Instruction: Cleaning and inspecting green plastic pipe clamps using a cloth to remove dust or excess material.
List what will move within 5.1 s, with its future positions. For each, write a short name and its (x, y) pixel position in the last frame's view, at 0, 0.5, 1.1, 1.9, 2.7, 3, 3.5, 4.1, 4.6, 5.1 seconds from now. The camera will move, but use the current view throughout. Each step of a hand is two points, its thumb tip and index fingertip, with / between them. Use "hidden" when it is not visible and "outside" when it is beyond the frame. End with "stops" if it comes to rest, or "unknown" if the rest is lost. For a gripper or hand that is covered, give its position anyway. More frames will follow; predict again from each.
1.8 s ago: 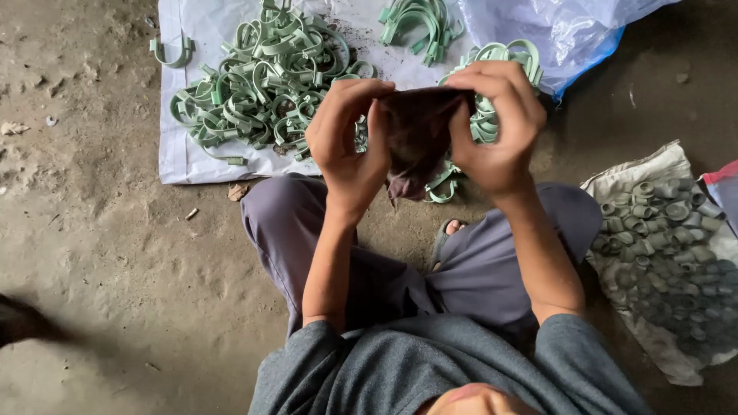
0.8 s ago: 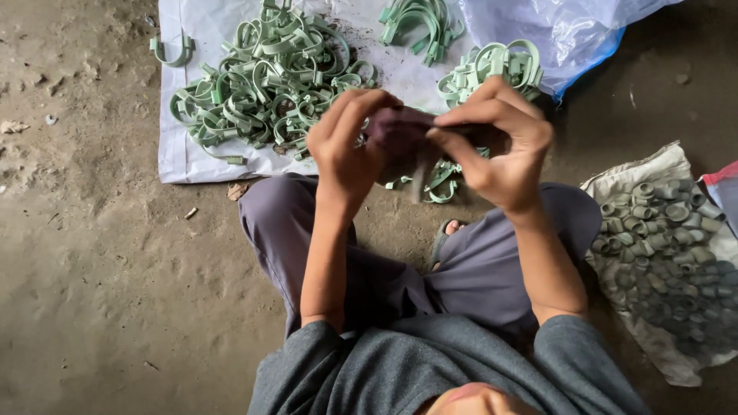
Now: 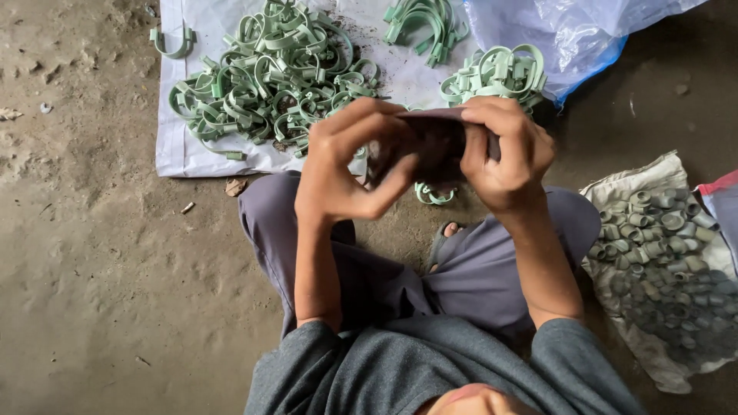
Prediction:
maroon cloth rag: (434, 144) (425, 149) (412, 146) (428, 157) (520, 186) (509, 165) (501, 158) (414, 186) (418, 184) (418, 196)
green plastic pipe clamp: hidden hidden hidden hidden hidden hidden (314, 58) (394, 131) (413, 149) (415, 149)
left hand: (411, 161)/(407, 137) (393, 114)/(413, 116) (414, 115)/(412, 120) (420, 120)/(412, 94) (307, 99)/(284, 98) (330, 170)/(321, 159) (313, 71)/(314, 73) (402, 165)/(395, 137) (406, 180)/(412, 163) (403, 184)/(409, 164)
right hand: (476, 109)/(472, 113) (451, 115)/(445, 124) (421, 134)/(430, 102) (452, 120)/(473, 114) (604, 142)/(618, 162) (610, 130)/(603, 153) (553, 121)/(573, 104) (424, 150)/(433, 142) (416, 168)/(418, 163) (408, 172)/(402, 171)

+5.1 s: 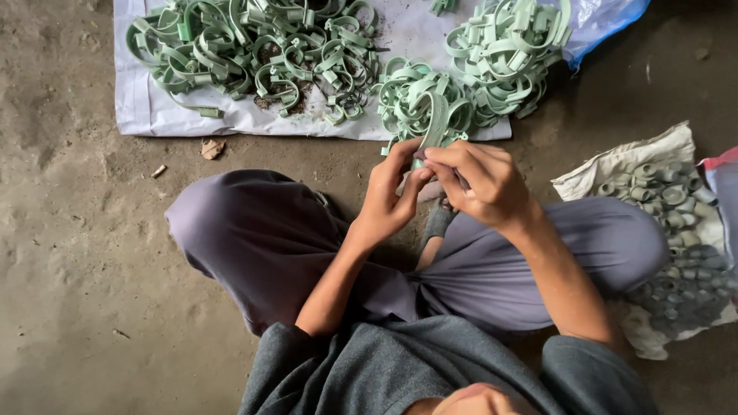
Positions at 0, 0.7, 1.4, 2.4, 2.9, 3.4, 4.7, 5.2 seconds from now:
maroon cloth rag: (441, 184) (474, 166) (481, 176) (478, 170) (472, 191) (459, 195) (495, 164) (460, 171)
green plastic pipe clamp: (436, 124) (452, 140) (438, 149) (444, 158) (448, 170) (448, 161) (436, 164) (429, 154)
left hand: (420, 167)/(427, 144) (432, 174)/(446, 161) (424, 174)/(425, 193) (438, 182)/(445, 182) (437, 197)/(439, 200) (433, 179)/(436, 183) (422, 186)/(428, 197) (422, 171)/(427, 175)
right hand: (430, 155)/(423, 153) (473, 130)/(467, 125) (459, 152)/(451, 153) (460, 140)/(454, 141) (464, 153)/(463, 156) (471, 141)/(463, 138) (476, 131)/(470, 135) (475, 131)/(468, 132)

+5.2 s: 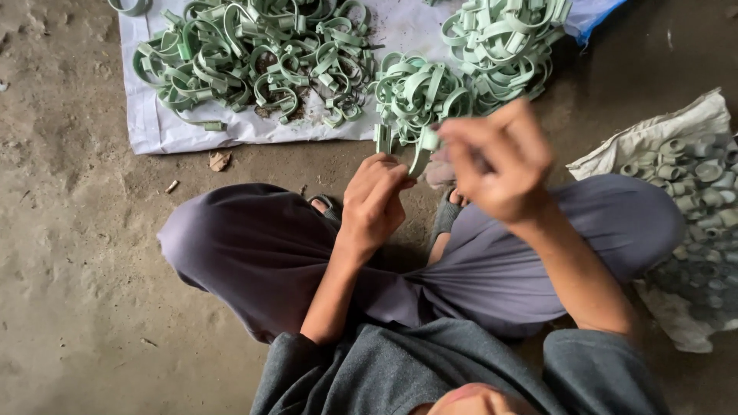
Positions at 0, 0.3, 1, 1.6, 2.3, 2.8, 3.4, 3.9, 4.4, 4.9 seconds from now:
maroon cloth rag: (444, 171) (443, 173) (426, 177) (434, 186) (469, 153) (435, 189) (446, 178) (448, 158) (425, 167) (416, 195)
green plastic pipe clamp: (413, 156) (408, 156) (392, 131) (398, 142) (431, 144) (411, 134) (425, 133) (414, 149) (401, 155) (394, 155)
left hand: (406, 173)/(413, 176) (396, 176)/(405, 162) (408, 168)/(391, 148) (399, 166)/(407, 178) (427, 186)/(433, 176) (407, 174)/(409, 173) (414, 182)/(418, 182) (414, 182)/(416, 185) (403, 171)/(412, 182) (386, 170)/(397, 184)
right hand: (456, 129)/(448, 130) (432, 136)/(435, 133) (433, 145)/(445, 156) (413, 158)/(417, 151) (439, 128)/(453, 134) (409, 162)/(413, 159) (421, 156)/(417, 151) (425, 122)/(422, 132) (401, 144)/(403, 144) (400, 168)/(384, 166)

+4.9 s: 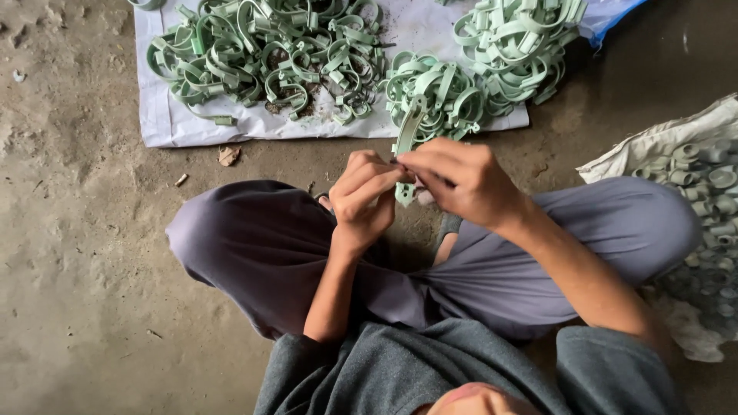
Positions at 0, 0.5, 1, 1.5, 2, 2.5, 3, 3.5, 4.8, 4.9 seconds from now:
maroon cloth rag: (427, 190) (432, 171) (424, 187) (433, 189) (482, 167) (418, 197) (463, 180) (424, 173) (446, 178) (449, 175)
green plastic pipe clamp: (405, 150) (406, 147) (407, 159) (414, 157) (417, 161) (399, 155) (400, 144) (390, 146) (416, 162) (420, 165)
left hand: (396, 165)/(407, 179) (395, 166)/(409, 180) (396, 176)/(406, 185) (404, 176)/(417, 185) (416, 175)/(399, 136) (415, 171)/(402, 156) (413, 159)/(402, 150) (405, 159)/(395, 142) (417, 194)/(387, 147) (414, 195)/(388, 147)
right hand: (411, 162)/(395, 160) (418, 148)/(403, 144) (419, 147)/(408, 145) (426, 153)/(413, 149) (442, 146)/(437, 144) (419, 165)/(407, 160) (432, 155)/(424, 154) (437, 149)/(427, 134) (427, 142)/(403, 118) (433, 147)/(420, 133)

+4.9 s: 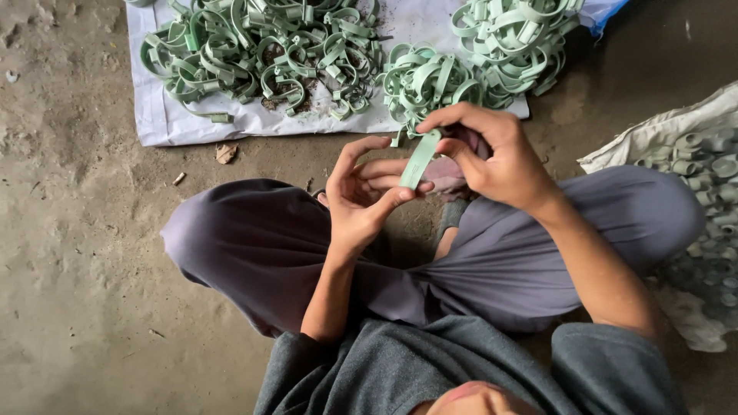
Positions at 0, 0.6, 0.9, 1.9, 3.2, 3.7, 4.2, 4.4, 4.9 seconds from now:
maroon cloth rag: (450, 171) (463, 180) (449, 157) (448, 142) (442, 178) (429, 176) (424, 168) (423, 179) (458, 155)
green plastic pipe clamp: (420, 160) (432, 152) (399, 137) (421, 123) (389, 167) (373, 156) (371, 156) (374, 156) (381, 163)
left hand: (414, 191)/(387, 143) (419, 202)/(421, 174) (407, 174)/(405, 158) (416, 181)/(404, 151) (409, 186)/(406, 179) (402, 166)/(396, 157) (405, 162)/(399, 160) (406, 162)/(400, 159) (412, 179)/(406, 172)
right hand: (433, 142)/(420, 128) (465, 112)/(450, 97) (463, 131)/(464, 121) (436, 147)/(421, 146) (441, 157)/(438, 156) (434, 156)/(432, 149) (419, 158)/(415, 155) (422, 159)/(416, 152) (462, 112)/(462, 114)

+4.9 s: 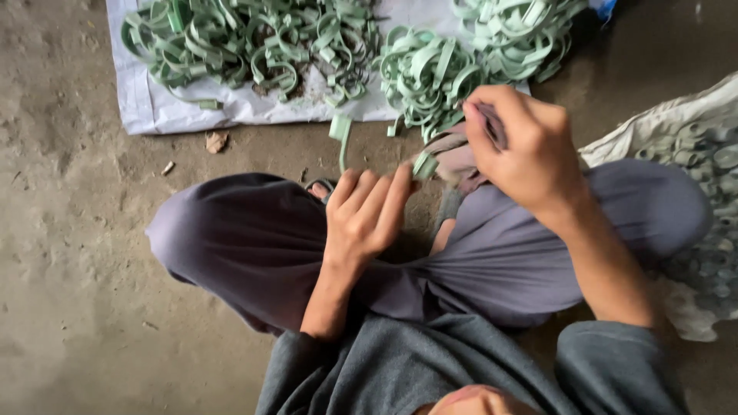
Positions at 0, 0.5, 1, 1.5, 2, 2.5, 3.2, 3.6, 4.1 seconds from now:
maroon cloth rag: (464, 152) (470, 167) (464, 185) (469, 180) (465, 161) (451, 179) (475, 130) (445, 169) (500, 175)
green plastic pipe clamp: (381, 161) (381, 168) (415, 154) (417, 149) (403, 154) (406, 157) (410, 142) (414, 156) (453, 167)
left hand: (415, 180)/(408, 171) (414, 189)/(402, 163) (392, 198)/(413, 195) (400, 189)/(412, 186) (379, 173)/(400, 165) (408, 177)/(391, 147) (410, 173)/(376, 150) (399, 165)/(379, 116) (426, 185)/(422, 151)
right hand: (468, 106)/(468, 108) (462, 150)/(463, 143) (448, 190)/(445, 177) (442, 167)/(445, 160) (464, 141)/(472, 128) (420, 171)/(417, 169) (486, 102)/(500, 95) (454, 133)/(423, 131) (486, 108)/(492, 100)

